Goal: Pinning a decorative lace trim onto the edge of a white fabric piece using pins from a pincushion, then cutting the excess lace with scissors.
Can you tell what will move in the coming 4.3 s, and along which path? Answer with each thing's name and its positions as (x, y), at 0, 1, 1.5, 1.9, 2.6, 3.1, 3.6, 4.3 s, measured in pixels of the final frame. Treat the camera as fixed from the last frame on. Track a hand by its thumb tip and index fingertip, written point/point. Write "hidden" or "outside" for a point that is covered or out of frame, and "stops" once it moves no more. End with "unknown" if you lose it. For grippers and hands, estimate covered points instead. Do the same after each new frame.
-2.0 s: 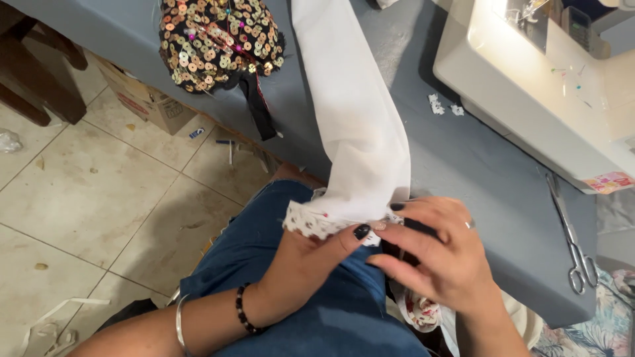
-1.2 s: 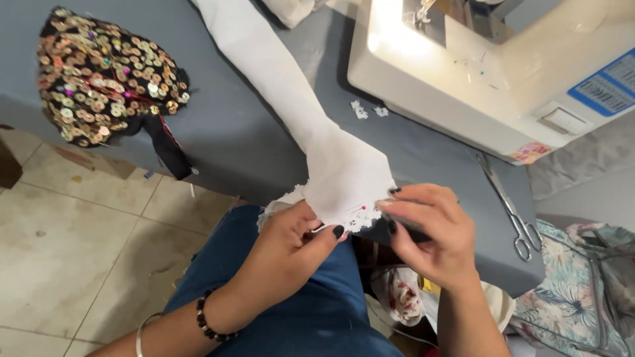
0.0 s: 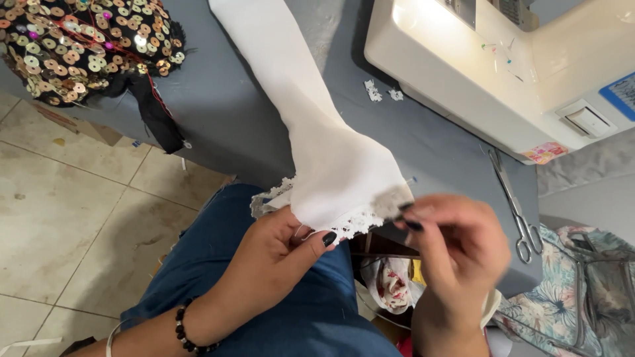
white fabric piece with lace edging: (313, 119) (311, 127) (312, 126) (309, 124) (303, 121) (300, 126) (277, 87) (451, 132)
red-headed pin: (402, 216) (379, 238) (372, 240) (377, 237) (372, 228) hidden hidden hidden
left hand: (327, 236)/(343, 210) (323, 239)/(312, 255) (321, 242)/(305, 257) (321, 244)/(310, 253) (328, 247)/(305, 269) (287, 268)/(307, 241) (299, 268)/(306, 262) (185, 28)/outside
right hand: (422, 219)/(425, 212) (381, 238)/(394, 242) (369, 235)/(383, 247) (374, 234)/(390, 242) (365, 231)/(380, 229) (336, 268)/(363, 229) (375, 230)/(371, 199) (233, 15)/outside

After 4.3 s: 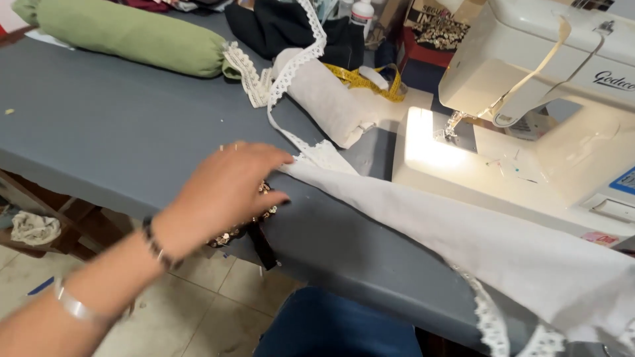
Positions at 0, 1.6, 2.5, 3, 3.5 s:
white fabric piece with lace edging: (476, 236) (499, 263) (491, 276) (537, 286) (487, 260)
left hand: (283, 201)/(289, 168) (338, 177)/(357, 164) (386, 201)/(423, 186) (342, 191)/(384, 174) (315, 205)/(347, 154)
right hand: (304, 173)/(300, 138) outside outside unknown

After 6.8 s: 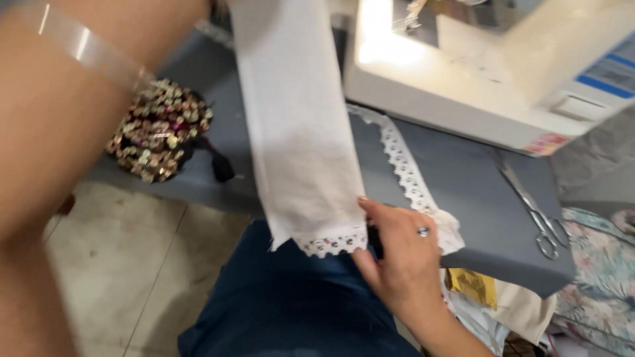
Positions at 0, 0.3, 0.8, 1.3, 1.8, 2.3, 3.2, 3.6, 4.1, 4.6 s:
white fabric piece with lace edging: (298, 114) (298, 136) (292, 141) (296, 144) (303, 147) stops
red-headed pin: hidden (324, 242) (338, 244) (351, 245) (364, 246) (329, 266) hidden hidden hidden hidden
right hand: (366, 246)/(365, 203) (351, 253)/(361, 238) (330, 255)/(329, 254) (327, 255)/(334, 241) (373, 252)/(377, 247) (333, 264)/(324, 271) (329, 252)/(323, 251) (337, 251)/(333, 251) (338, 247)/(330, 247) (335, 284)/(325, 278)

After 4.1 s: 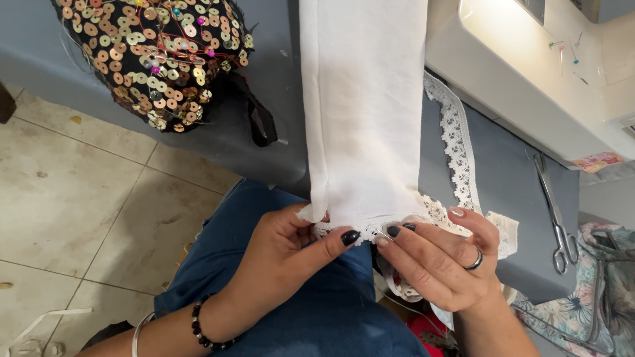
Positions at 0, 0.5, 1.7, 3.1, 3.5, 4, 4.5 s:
left hand: (348, 238)/(354, 224) (344, 234)/(334, 245) (333, 235)/(335, 219) (335, 231)/(340, 231) (337, 227)/(340, 237) (324, 234)/(329, 238) (295, 266)/(304, 236)
right hand: (392, 243)/(383, 242) (390, 289)/(378, 279) (373, 224)/(365, 215) (377, 227)/(363, 222) (380, 228)/(366, 222) (367, 271)/(391, 242) (398, 250)/(407, 242)

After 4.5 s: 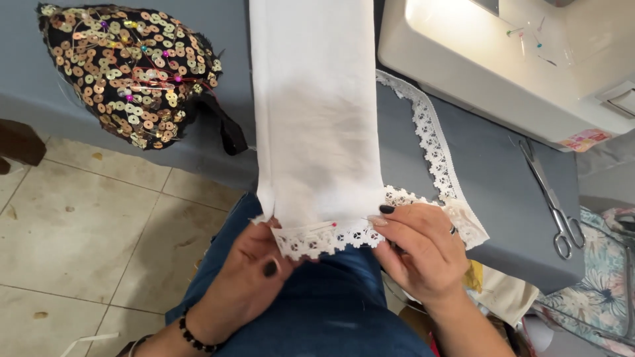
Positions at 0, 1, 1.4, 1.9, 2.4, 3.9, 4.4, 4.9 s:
white fabric piece with lace edging: (317, 114) (316, 84) (312, 80) (305, 87) (292, 76) (305, 78) (309, 77) (314, 76)
blue-headed pin: hidden hidden hidden (385, 214) hidden (332, 179) (334, 165) (338, 171)
left hand: (277, 257)/(286, 230) (292, 228)/(304, 210) (299, 233)/(290, 256) (273, 228)/(280, 212) (222, 214)/(226, 210) (282, 217)/(294, 237) (295, 218)/(270, 255) (288, 209)/(302, 231)
right hand: (374, 235)/(381, 226) (364, 244)/(368, 245) (322, 250)/(342, 237) (393, 237)/(388, 229) (339, 217)/(336, 214) (302, 210)/(317, 203) (310, 200)/(324, 205) (319, 205)/(327, 208)

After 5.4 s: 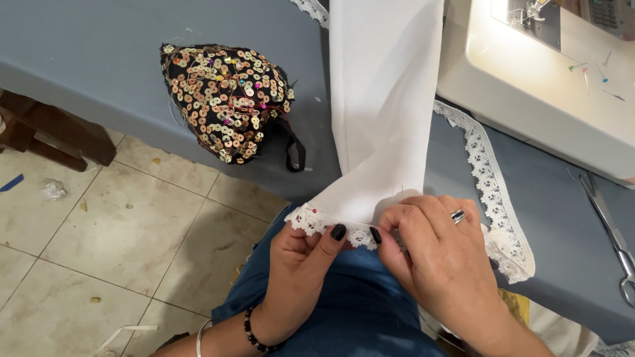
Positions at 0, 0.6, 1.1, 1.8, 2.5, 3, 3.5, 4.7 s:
blue-headed pin: (402, 190) (400, 192) (387, 206) (369, 223) (366, 221) (367, 223) (376, 232) (350, 233)
left hand: (340, 230)/(342, 213) (362, 238)/(358, 204) (363, 231)/(362, 220) (359, 225)/(354, 194) (359, 230)/(349, 199) (366, 235)/(353, 202) (365, 229)/(364, 193) (335, 252)/(325, 229)
right hand: (384, 222)/(391, 229) (384, 223)/(390, 230) (413, 270)/(407, 271) (390, 237)/(381, 226) (386, 239)/(375, 223) (386, 236)/(377, 226) (399, 239)/(390, 233) (424, 250)/(428, 245)

